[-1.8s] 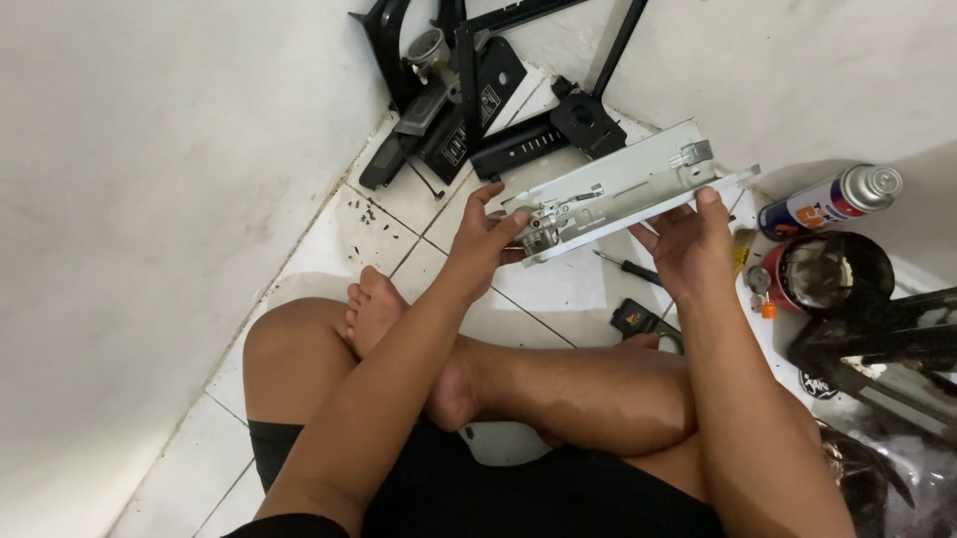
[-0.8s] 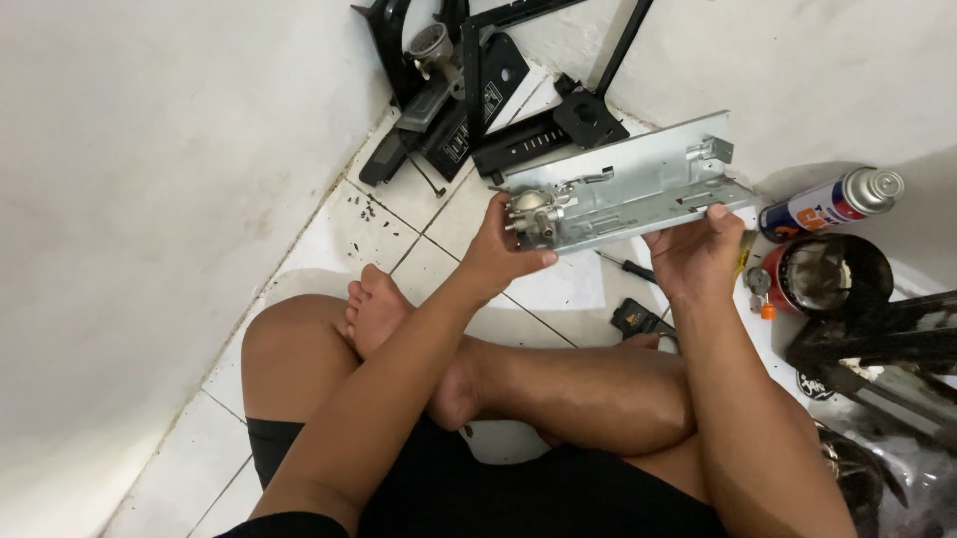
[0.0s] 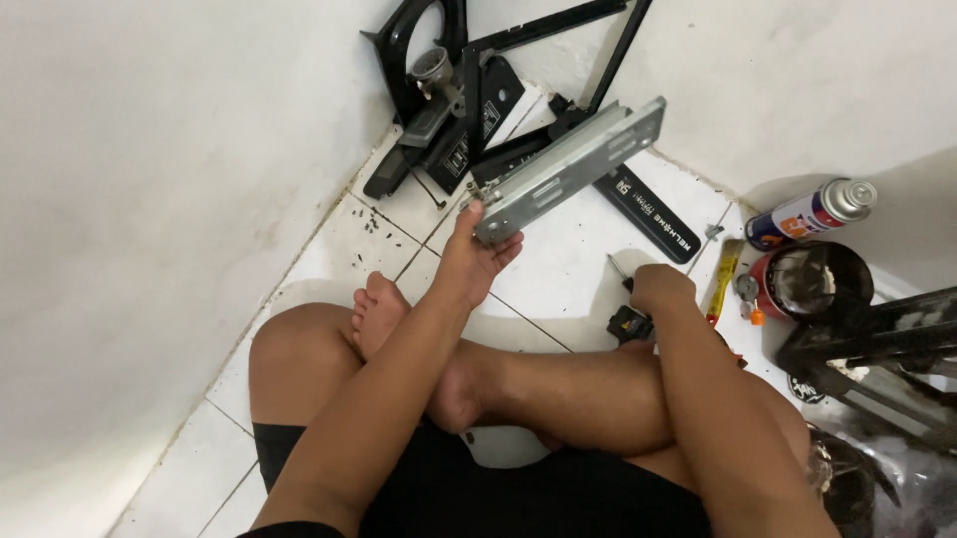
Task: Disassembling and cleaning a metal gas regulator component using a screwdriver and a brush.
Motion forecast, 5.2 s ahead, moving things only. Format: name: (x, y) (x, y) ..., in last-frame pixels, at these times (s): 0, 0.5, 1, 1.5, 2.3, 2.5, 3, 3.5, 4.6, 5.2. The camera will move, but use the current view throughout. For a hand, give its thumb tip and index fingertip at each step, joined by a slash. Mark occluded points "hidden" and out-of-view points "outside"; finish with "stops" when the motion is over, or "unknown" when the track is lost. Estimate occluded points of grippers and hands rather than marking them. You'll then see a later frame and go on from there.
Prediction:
metal gas regulator valve: (483, 196) (475, 189) (481, 191) (482, 196) (497, 211) (503, 213) (494, 209) (490, 206) (491, 203) (485, 199)
black-handled screwdriver: (627, 279) (546, 262) (546, 255) (546, 256) (550, 265) (554, 271) (553, 275) (549, 268) (532, 276) (527, 278)
left hand: (471, 197)/(495, 214) (469, 190)/(493, 210) (479, 194)/(491, 212) (486, 199)/(489, 213) (522, 220)/(495, 215) (527, 222)/(500, 219) (512, 216)/(491, 214) (512, 215)/(488, 212) (498, 206)/(488, 218) (489, 199)/(484, 219)
right hand: (638, 295)/(647, 288) (554, 281)/(547, 273) (553, 269)/(544, 267) (554, 269)/(546, 270) (547, 276)/(553, 277) (537, 276)/(557, 273) (559, 268)/(544, 263) (545, 281)/(548, 258) (534, 288)/(527, 262) (531, 289)/(521, 268)

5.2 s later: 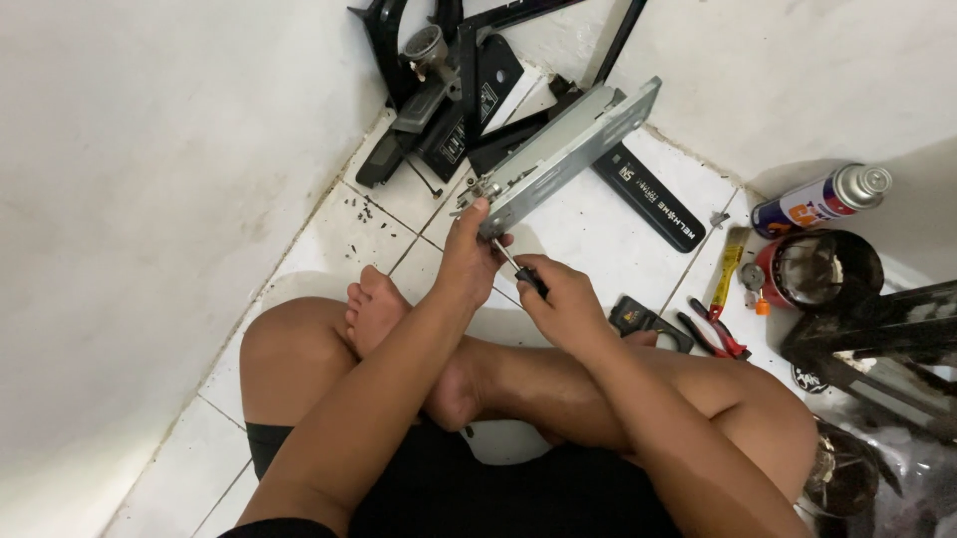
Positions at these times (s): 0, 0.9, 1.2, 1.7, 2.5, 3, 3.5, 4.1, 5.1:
silver metal mounting bracket: (565, 152) (568, 156) (566, 157) (573, 159) (574, 155) (573, 148) (595, 160) (591, 164) (634, 181)
metal gas regulator valve: (480, 193) (483, 198) (484, 197) (491, 200) (487, 193) (483, 195) (500, 197) (496, 198) (566, 239)
black-handled screwdriver: (523, 273) (525, 271) (526, 272) (526, 271) (528, 270) (523, 278) (527, 274) (528, 271) (621, 266)
left hand: (483, 193)/(479, 213) (489, 196)/(481, 211) (492, 199)/(482, 209) (508, 207)/(488, 207) (496, 201)/(492, 209) (485, 201)/(481, 218) (502, 209)/(496, 219) (502, 214)/(495, 212) (533, 235)/(505, 205)
right hand: (527, 285)/(517, 264) (528, 283)/(521, 263) (524, 282)/(520, 258) (529, 282)/(519, 259) (529, 283)/(527, 264) (524, 276)/(513, 281) (521, 286)/(522, 282) (517, 281)/(528, 264) (643, 218)/(641, 217)

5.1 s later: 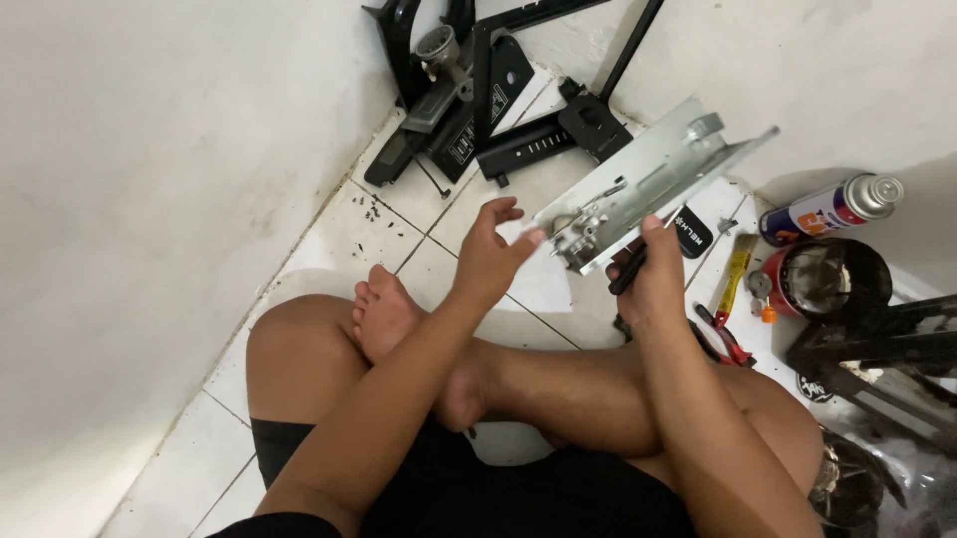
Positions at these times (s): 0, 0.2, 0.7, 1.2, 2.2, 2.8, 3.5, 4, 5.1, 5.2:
silver metal mounting bracket: (646, 182) (626, 178) (581, 198) (554, 195) (516, 174) (519, 177) (518, 187) (523, 192) (526, 200) (526, 200)
metal gas regulator valve: (576, 239) (563, 245) (556, 284) (524, 283) (493, 279) (495, 285) (489, 279) (496, 280) (508, 285) (509, 285)
black-handled screwdriver: (631, 267) (622, 263) (613, 250) (603, 246) (599, 307) (597, 309) (583, 308) (584, 310) (565, 300) (563, 303)
left hand: (542, 235)/(514, 204) (566, 264)/(541, 224) (544, 228)/(536, 247) (534, 213)/(538, 216) (522, 210)/(507, 212) (522, 212)/(514, 225) (516, 221)/(502, 227) (526, 227)/(512, 235) (534, 236)/(517, 244) (532, 236)/(516, 243)
right hand: (655, 220)/(652, 219) (623, 219)/(635, 202) (600, 238)/(607, 212) (585, 253)/(591, 210) (611, 317)/(595, 304) (607, 319)/(592, 306) (583, 316)/(582, 309) (589, 318)/(585, 307) (588, 313)/(575, 299) (589, 310)/(573, 302)

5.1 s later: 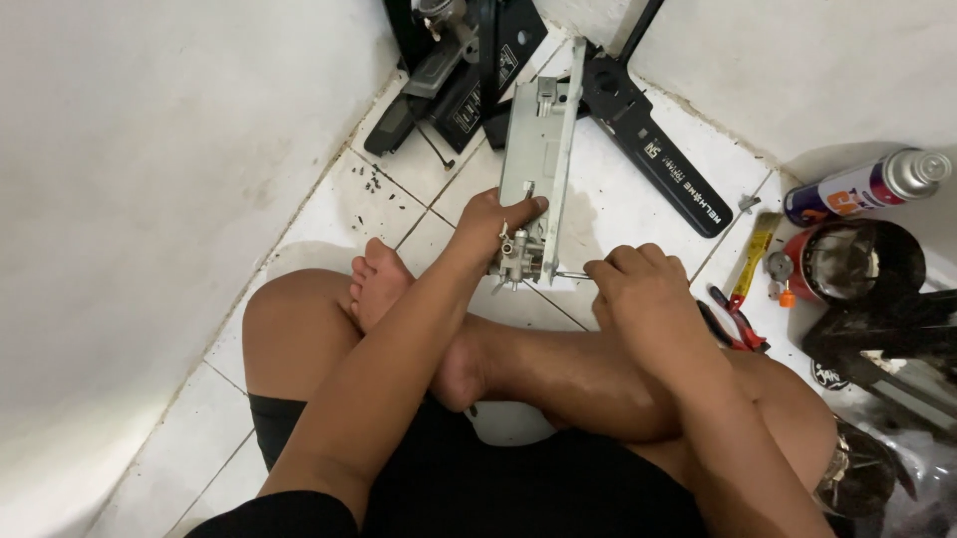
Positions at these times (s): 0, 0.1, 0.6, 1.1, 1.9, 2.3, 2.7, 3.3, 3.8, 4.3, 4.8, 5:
silver metal mounting bracket: (543, 167) (543, 168) (542, 170) (543, 171) (545, 172) (544, 171) (539, 171) (535, 170) (546, 172) (568, 197) (573, 214) (576, 217)
black-handled screwdriver: (580, 275) (578, 278) (573, 278) (575, 278) (590, 269) (594, 266) (595, 264) (587, 268) (627, 245) (631, 230) stops
left hand: (550, 206)/(532, 214) (548, 206)/(530, 213) (548, 208)/(528, 215) (548, 207)/(531, 217) (550, 207)/(535, 213) (548, 206)/(531, 216) (547, 204)/(532, 212) (546, 202)/(531, 212) (534, 197)/(523, 204) (535, 213)/(513, 199) (531, 223)/(518, 216) (542, 226)/(521, 212)
right hand: (605, 289)/(591, 274) (606, 286)/(589, 277) (608, 296)/(582, 271) (593, 285)/(582, 274) (567, 285)/(569, 275) (568, 281)/(565, 270) (570, 276)/(567, 269) (577, 276)/(576, 268) (611, 248)/(598, 234) (613, 243)/(604, 231) stops

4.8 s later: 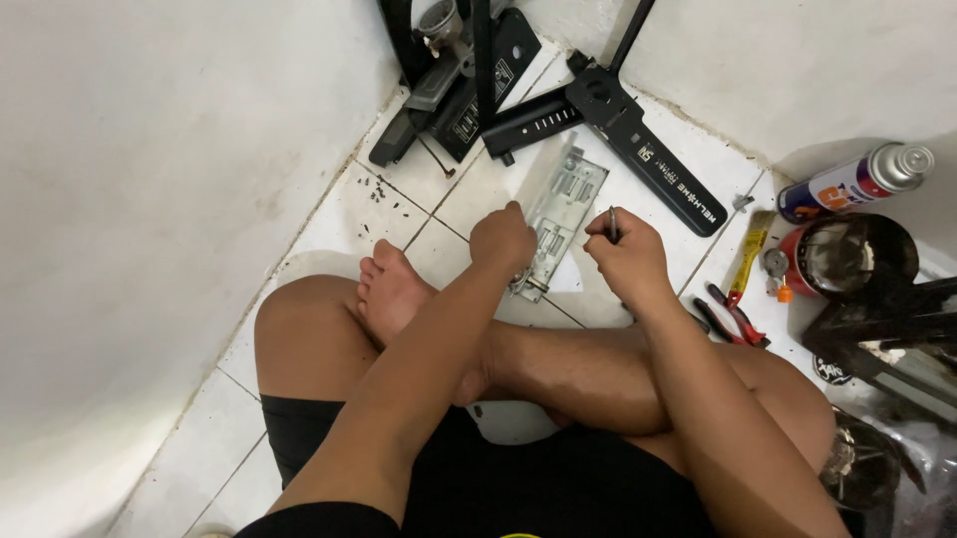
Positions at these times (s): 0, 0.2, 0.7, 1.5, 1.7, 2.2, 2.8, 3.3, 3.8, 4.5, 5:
metal gas regulator valve: (520, 278) (523, 277) (521, 276) (521, 276) (521, 276) (521, 276) (521, 276) (521, 276) (527, 274) (554, 267) (555, 267)
black-handled screwdriver: (613, 230) (617, 228) (590, 243) (611, 234) (609, 236) (604, 240) (599, 240) (566, 269) (554, 274) (582, 251) (611, 262)
left hand: (525, 228)/(512, 222) (535, 231)/(514, 217) (527, 172)/(559, 197) (370, 179)/(383, 166) (339, 220)/(346, 207) (347, 210)/(361, 210) (346, 206)/(358, 200) (457, 182)/(458, 164) (502, 256)/(496, 261) (513, 262)/(511, 247) (508, 256)/(514, 242)
right hand: (597, 244)/(589, 235) (601, 240)/(593, 232) (569, 247)/(569, 236) (593, 233)/(591, 225) (592, 235)/(590, 229) (587, 241)/(586, 236) (581, 243)/(580, 235) (549, 280)/(557, 255) (554, 284)/(554, 288) (581, 265)/(581, 276) (587, 257)/(587, 270)

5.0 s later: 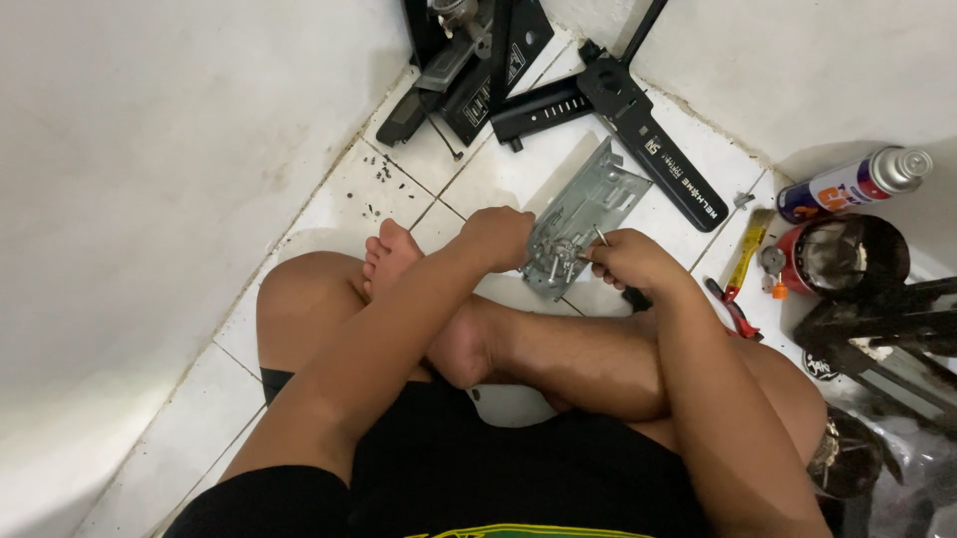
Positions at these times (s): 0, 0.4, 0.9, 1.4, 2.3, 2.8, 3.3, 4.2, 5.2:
metal gas regulator valve: (559, 260) (564, 254) (584, 216) (566, 203) (555, 207) (549, 202) (521, 184) (527, 183) (534, 185)
black-handled screwdriver: (615, 257) (618, 259) (636, 237) (607, 249) (607, 225) (604, 223) (572, 281) (570, 239) (571, 239)
left hand: (515, 246)/(520, 233) (515, 243)/(521, 222) (532, 194)/(550, 192) (562, 218)/(544, 165) (548, 193)/(543, 167) (563, 224)/(528, 157) (538, 194)/(504, 159) (534, 206)/(497, 162) (544, 202)/(506, 161)
right hand: (592, 251)/(591, 264) (597, 244)/(595, 260) (622, 212)/(612, 213) (590, 220)/(582, 218) (577, 225)/(576, 213) (576, 225)/(579, 213) (582, 300)/(576, 288) (569, 255)/(561, 245) (568, 257)/(561, 247)

